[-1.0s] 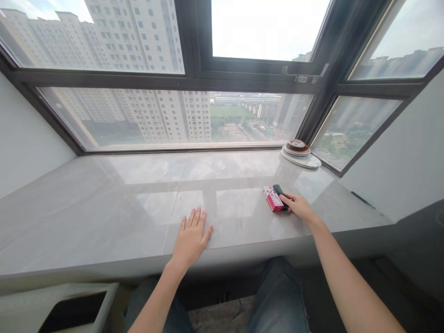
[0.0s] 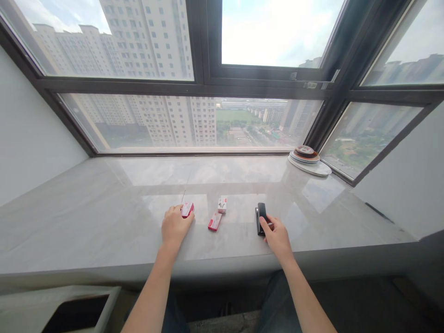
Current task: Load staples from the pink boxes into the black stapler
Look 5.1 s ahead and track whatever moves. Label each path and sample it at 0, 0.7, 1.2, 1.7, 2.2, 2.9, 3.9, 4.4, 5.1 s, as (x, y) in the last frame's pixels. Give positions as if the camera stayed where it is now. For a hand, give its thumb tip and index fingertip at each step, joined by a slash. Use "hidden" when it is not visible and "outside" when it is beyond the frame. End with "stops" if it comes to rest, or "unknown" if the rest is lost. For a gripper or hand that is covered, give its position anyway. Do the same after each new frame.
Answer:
black stapler: (262, 218) (260, 218) (240, 218) (231, 220) (235, 220) (235, 220) (235, 220) (225, 220) (225, 219)
pink staple box: (215, 221) (215, 221) (228, 235) (226, 235) (225, 235) (219, 237) (227, 235) (229, 235) (214, 235)
pink staple box: (186, 210) (164, 231) stops
left hand: (191, 210)/(185, 206) (215, 224)/(215, 215) (226, 242)/(226, 227) (215, 244)/(217, 228) (216, 242)/(218, 233) (212, 244)/(215, 232) (220, 234)/(220, 241) (222, 231)/(220, 230) (216, 235)/(214, 235)
right hand: (263, 218)/(263, 216) (258, 221)/(262, 214) (240, 220)/(236, 207) (256, 205)/(248, 205) (233, 230)/(237, 237) (214, 221)/(215, 222) (236, 234)/(240, 240) (231, 214)/(234, 210) (222, 219)/(224, 216)

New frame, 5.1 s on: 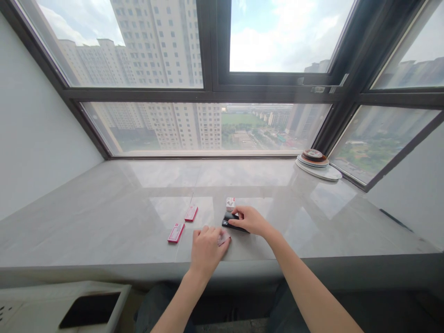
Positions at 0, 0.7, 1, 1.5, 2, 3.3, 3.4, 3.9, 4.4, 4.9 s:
black stapler: (234, 222) (246, 227) (249, 220) (206, 228) (175, 218) stops
pink staple box: (223, 238) (205, 221) hidden hidden hidden (167, 227) stops
small white patterned box: (230, 203) (230, 203) (230, 203) (198, 216) (168, 211) stops
left hand: (226, 237)/(224, 237) (209, 221)/(203, 206) (234, 211)/(232, 200) (199, 229)/(203, 219) (168, 219)/(173, 210) unknown
right hand: (231, 222)/(234, 219) (242, 220)/(244, 223) (250, 213)/(250, 223) (206, 223)/(204, 220) (175, 214)/(180, 213) unknown

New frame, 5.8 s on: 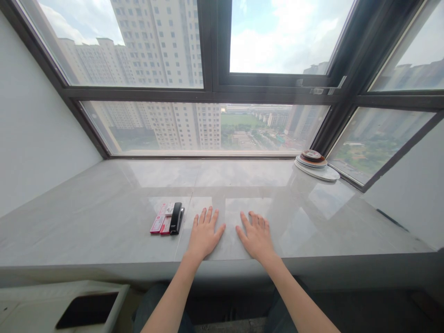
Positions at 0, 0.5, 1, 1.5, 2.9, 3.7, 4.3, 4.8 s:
black stapler: (176, 218) (176, 218) (176, 218) (186, 216) (241, 215) stops
pink staple box: (166, 226) (166, 226) (166, 226) (166, 226) (166, 226) (242, 234) (233, 234) (241, 235)
right hand: (240, 227)/(243, 213) (239, 228)/(243, 212) (220, 223)/(228, 211) (182, 216)/(185, 204) (267, 229)/(259, 228) (253, 229)/(257, 236) (238, 232)/(235, 232) (251, 240)/(249, 231)

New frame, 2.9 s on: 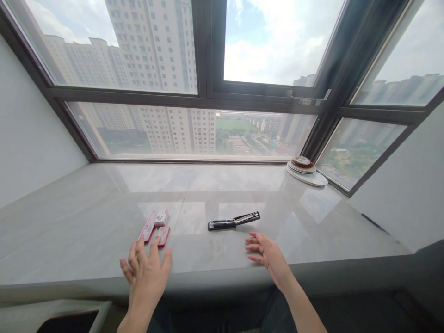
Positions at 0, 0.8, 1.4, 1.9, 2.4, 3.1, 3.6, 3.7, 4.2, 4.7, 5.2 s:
black stapler: (234, 222) (234, 222) (234, 222) (234, 222) (235, 223) (236, 226) (233, 229) (228, 230) (220, 230) (249, 225) (237, 236)
pink staple box: (162, 236) (235, 243) (225, 243) (233, 243) (231, 245) (231, 245) (231, 245) (231, 245) (231, 245) (236, 247) (221, 242)
left hand: (165, 249)/(158, 239) (220, 250)/(221, 235) (220, 249)/(221, 232) (220, 240)/(221, 236) (217, 233)/(215, 224) (217, 238)/(216, 231) (217, 238)/(217, 231) (217, 238)/(217, 231) (216, 239)/(216, 231) (220, 257)/(248, 255) (216, 252)/(224, 227)
right hand: (259, 236)/(251, 235) (246, 236)/(249, 243) (231, 240)/(228, 239) (244, 248)/(241, 238) (229, 238)/(229, 236) (223, 233)/(223, 233) (244, 219)/(242, 216) (234, 221)/(235, 218) (222, 234)/(221, 229) (245, 220)/(247, 216) (235, 228)/(236, 225)

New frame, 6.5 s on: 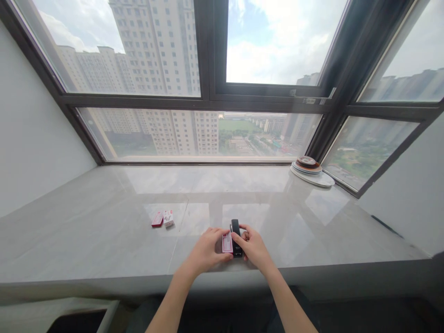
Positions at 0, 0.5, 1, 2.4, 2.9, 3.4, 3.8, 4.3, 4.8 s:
black stapler: (236, 238) (236, 238) (236, 238) (236, 236) (284, 224) (298, 220) stops
pink staple box: (227, 251) (227, 251) (227, 251) (228, 255) (282, 238) (291, 231) stops
pink staple box: (227, 242) (228, 244) (228, 244) (227, 251) (281, 234) (290, 227) stops
pink staple box: (157, 220) (167, 233) (176, 246) (227, 241) (280, 227) (291, 222) stops
small white patterned box: (168, 218) (168, 218) (168, 218) (225, 225) (274, 215) (283, 211) stops
left hand: (229, 255)/(230, 233) (175, 215)/(177, 202) (179, 252)/(176, 232) (223, 223)/(222, 226) (274, 213)/(266, 214) unknown
right hand: (235, 233)/(237, 228) (236, 233)/(237, 228) (236, 234)/(238, 227) (232, 258)/(231, 239) (284, 241)/(282, 235) (305, 234)/(310, 215) (244, 241)/(242, 224) stops

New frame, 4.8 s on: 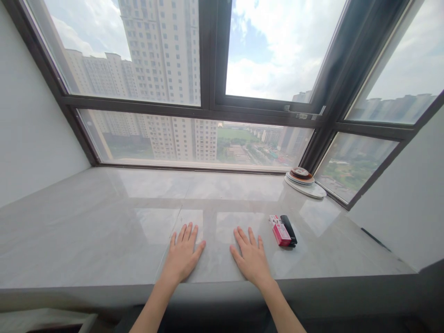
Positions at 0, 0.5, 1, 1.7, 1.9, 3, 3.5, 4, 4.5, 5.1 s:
black stapler: (289, 230) (289, 230) (289, 230) (289, 230) (289, 230) (289, 230) (288, 226) (247, 231) (239, 239) (241, 241)
pink staple box: (282, 240) (282, 240) (282, 240) (282, 240) (282, 240) (282, 240) (282, 240) (239, 244) (206, 242) (197, 238)
pink staple box: (282, 237) (282, 237) (282, 237) (282, 237) (282, 237) (282, 237) (282, 237) (239, 240) (206, 237) (183, 224)
pink staple box: (283, 232) (283, 232) (283, 232) (283, 232) (283, 232) (283, 232) (283, 232) (240, 233) (207, 232) (172, 226)
small white patterned box: (275, 220) (275, 220) (275, 220) (275, 220) (275, 220) (275, 220) (275, 220) (239, 221) (210, 220) (210, 221)
right hand: (234, 247)/(235, 230) (234, 247)/(235, 230) (234, 247)/(235, 230) (233, 247)/(234, 230) (233, 247)/(234, 230) (237, 248)/(236, 232) (282, 224)/(281, 223) (247, 225)/(246, 232) (240, 232)/(241, 232) (243, 235)/(244, 235)

